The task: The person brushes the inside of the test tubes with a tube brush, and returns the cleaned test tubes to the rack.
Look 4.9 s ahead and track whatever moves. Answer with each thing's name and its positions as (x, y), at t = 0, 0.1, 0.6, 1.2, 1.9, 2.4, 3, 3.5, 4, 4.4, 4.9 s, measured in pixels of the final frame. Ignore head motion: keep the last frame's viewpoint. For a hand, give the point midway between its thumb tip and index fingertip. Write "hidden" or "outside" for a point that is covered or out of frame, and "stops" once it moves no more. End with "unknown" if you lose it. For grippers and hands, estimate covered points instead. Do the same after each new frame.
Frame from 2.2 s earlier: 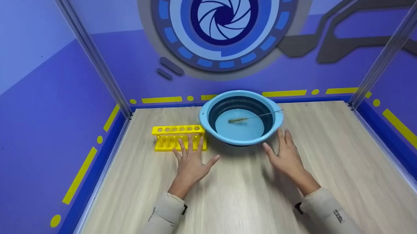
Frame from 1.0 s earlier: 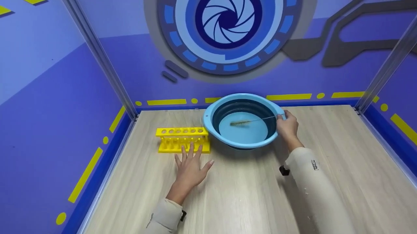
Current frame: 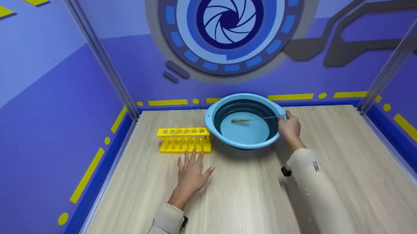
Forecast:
light blue collapsible basin: (246, 121) (246, 121) (245, 122) (245, 125) (245, 130) (245, 135) (246, 146) (246, 154) (246, 154) (246, 154) (244, 158)
wire test tube brush: (259, 119) (259, 118) (259, 118) (259, 120) (260, 126) (260, 130) (260, 139) (261, 146) (260, 146) (261, 146) (260, 150)
right hand: (287, 115) (287, 114) (287, 115) (287, 118) (287, 123) (289, 127) (290, 135) (291, 141) (291, 141) (292, 142) (292, 145)

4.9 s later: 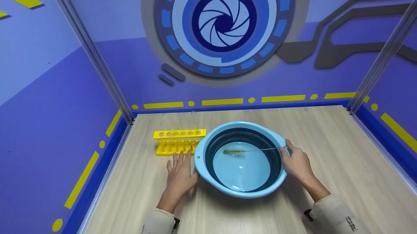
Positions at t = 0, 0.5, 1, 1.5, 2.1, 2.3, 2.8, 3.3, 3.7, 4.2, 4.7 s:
wire test tube brush: (256, 150) (257, 150) (256, 148) (254, 147) (259, 147) (261, 146) (265, 151) (268, 152) (268, 152) (268, 151) (262, 149)
left hand: (197, 161) (195, 161) (195, 162) (195, 162) (195, 164) (195, 164) (188, 155) (175, 137) (172, 132) (176, 130) (179, 130)
right hand: (286, 145) (287, 143) (286, 147) (279, 149) (284, 149) (287, 151) (293, 156) (296, 158) (299, 159) (297, 157) (294, 157)

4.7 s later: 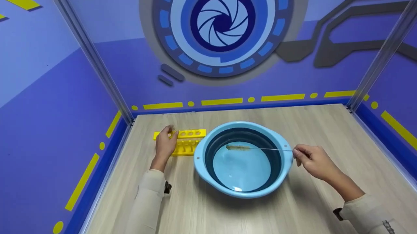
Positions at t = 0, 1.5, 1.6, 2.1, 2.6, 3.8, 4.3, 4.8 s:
wire test tube brush: (262, 149) (264, 139) (266, 138) (269, 137) (270, 136) (266, 142) stops
clear glass test tube: (171, 129) (172, 119) (172, 121) (197, 131) (203, 136) stops
left hand: (179, 131) (177, 122) (180, 123) (201, 134) (207, 138) (209, 137) stops
right hand: (295, 157) (300, 152) (301, 151) (307, 151) (311, 151) (307, 154) stops

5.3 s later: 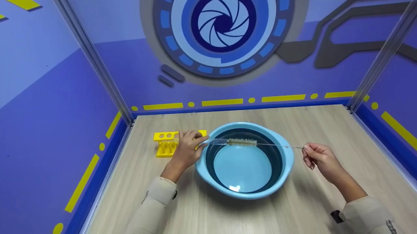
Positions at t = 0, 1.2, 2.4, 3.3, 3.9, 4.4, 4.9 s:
wire test tube brush: (266, 144) (251, 143) (247, 147) (236, 147) (227, 145) (228, 146) (229, 148)
clear glass test tube: (204, 141) (204, 141) (211, 142) (219, 142) (219, 142) (220, 144) (220, 145)
left hand: (211, 142) (214, 142) (220, 145) (229, 145) (230, 145) (231, 147) (233, 149)
right hand: (306, 155) (289, 151) (286, 154) (271, 157) (261, 158) (261, 160) (263, 161)

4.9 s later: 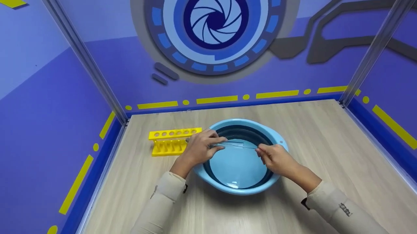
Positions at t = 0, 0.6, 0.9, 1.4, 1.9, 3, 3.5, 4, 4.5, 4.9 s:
wire test tube brush: (224, 144) (226, 148) (225, 147) (225, 144) (226, 148) (237, 148) (241, 149) (244, 147) (248, 146) (254, 146)
clear glass test tube: (216, 142) (218, 146) (218, 144) (217, 143) (217, 146) (217, 146) (213, 146) (208, 144) stops
left hand: (228, 145) (231, 149) (231, 148) (230, 146) (232, 150) (229, 150) (224, 149) (220, 147) (217, 145) (216, 145)
right hand: (258, 157) (259, 155) (260, 157) (259, 155) (261, 159) (273, 157) (276, 158) (281, 156) (285, 159) (293, 159)

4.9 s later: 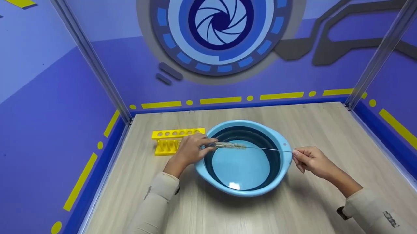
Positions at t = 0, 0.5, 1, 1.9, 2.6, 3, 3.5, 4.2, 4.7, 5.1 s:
wire test tube brush: (257, 148) (261, 147) (263, 147) (266, 150) (252, 149) (246, 148) (239, 147) (230, 145) (230, 149) (232, 150)
clear glass test tube: (209, 144) (205, 144) (204, 145) (204, 145) (209, 145) (213, 145) (220, 144) (222, 143) (222, 146) (223, 147)
left hand: (219, 145) (218, 146) (218, 147) (215, 147) (222, 147) (225, 147) (233, 148) (237, 147) (236, 150) (237, 151)
right hand: (296, 162) (302, 158) (304, 156) (308, 162) (292, 161) (283, 161) (276, 161) (266, 160) (265, 157) (267, 156)

